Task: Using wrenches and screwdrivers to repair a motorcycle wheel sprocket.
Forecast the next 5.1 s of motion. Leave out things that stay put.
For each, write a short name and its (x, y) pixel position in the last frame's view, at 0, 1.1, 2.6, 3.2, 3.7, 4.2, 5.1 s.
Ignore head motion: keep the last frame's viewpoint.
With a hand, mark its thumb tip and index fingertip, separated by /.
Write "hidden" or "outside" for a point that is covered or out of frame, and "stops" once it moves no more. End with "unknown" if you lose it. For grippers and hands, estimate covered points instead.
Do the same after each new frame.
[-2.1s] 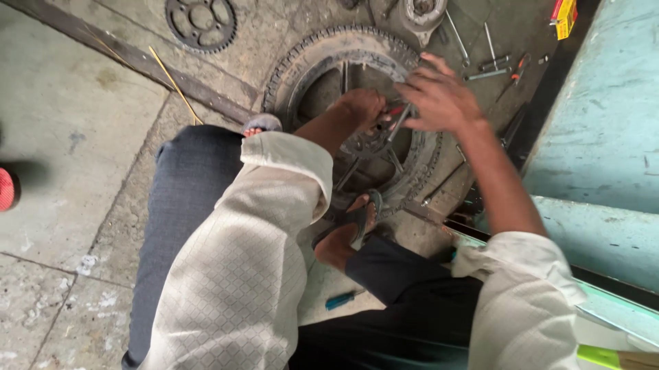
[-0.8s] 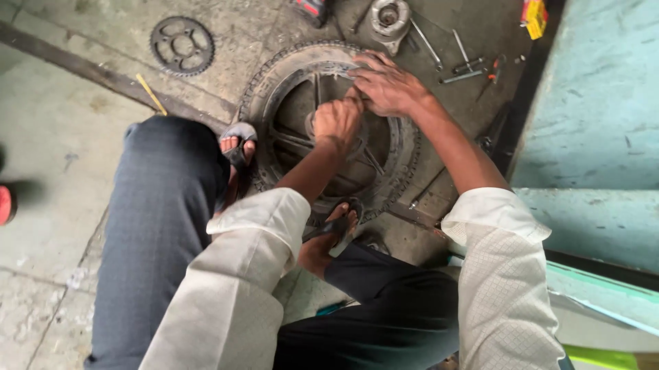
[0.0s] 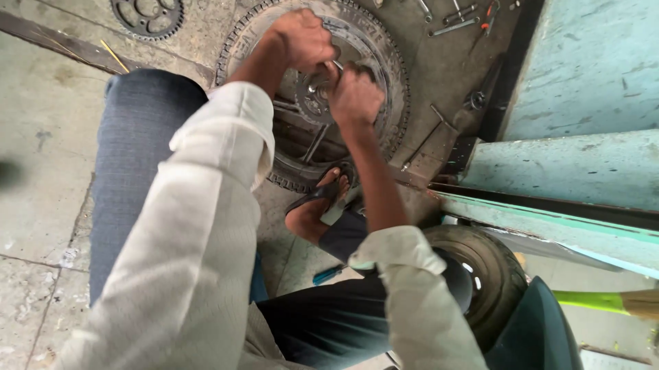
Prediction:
metal T-handle socket wrench: (334, 74) (401, 101) (373, 100) (379, 102) (382, 98) (385, 89) (382, 95)
left hand: (320, 72)/(307, 50) (387, 102)/(385, 101) (393, 108)/(386, 107) (388, 113)/(387, 108) (383, 111)/(380, 90) (385, 100)/(383, 92) (355, 134)/(336, 113)
right hand: (326, 63)/(344, 77) (384, 55)/(395, 20) (408, 108)/(392, 100) (406, 97)/(384, 93) (388, 96)/(385, 92) (396, 86)/(396, 87) (394, 91)/(403, 90)

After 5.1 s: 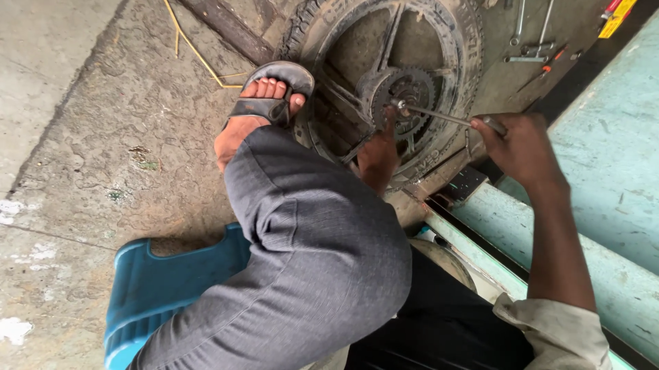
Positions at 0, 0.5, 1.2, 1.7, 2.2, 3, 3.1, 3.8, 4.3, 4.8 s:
metal T-handle socket wrench: (455, 119) (483, 124) (456, 135) (448, 136) (444, 121) (436, 118) (434, 120) (433, 121) (458, 121) (428, 113)
left hand: (386, 130)/(373, 97) (374, 133)/(376, 95) (385, 137)/(397, 107) (407, 155)/(414, 113) (437, 137)/(434, 113) (430, 122)/(424, 113) (426, 120)/(423, 112) (425, 119)/(421, 115) (459, 125)/(459, 116) (424, 118)/(421, 116)
right hand: (476, 126)/(480, 125) (510, 144)/(514, 138) (477, 154)/(473, 140) (479, 155)/(461, 135) (470, 133)/(452, 124) (476, 128)/(457, 102) (461, 130)/(456, 99) (448, 127)/(465, 137) (476, 146)/(475, 134) (466, 142)/(440, 121)

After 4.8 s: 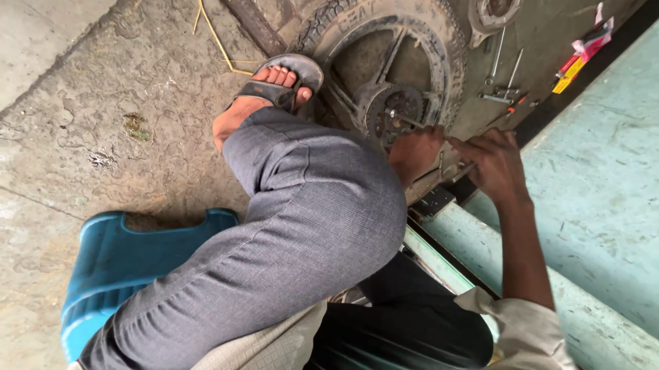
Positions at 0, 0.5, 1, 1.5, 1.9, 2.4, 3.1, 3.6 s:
metal T-handle socket wrench: (438, 134) (433, 134) (472, 124) (440, 170) (429, 162) (434, 161) (433, 154) (430, 141)
left hand: (432, 138)/(429, 136) (434, 142)/(432, 136) (417, 148)/(422, 114) (367, 137)/(369, 109) (412, 163)/(412, 140) (411, 165)/(416, 143) (415, 170)/(417, 138) (467, 180)/(462, 119)
right hand: (471, 164)/(450, 141) (455, 152)/(441, 137) (487, 160)/(481, 141) (454, 191)/(455, 179) (452, 185)/(444, 170) (461, 194)/(450, 170) (449, 163)/(449, 159) (438, 165)/(446, 152)

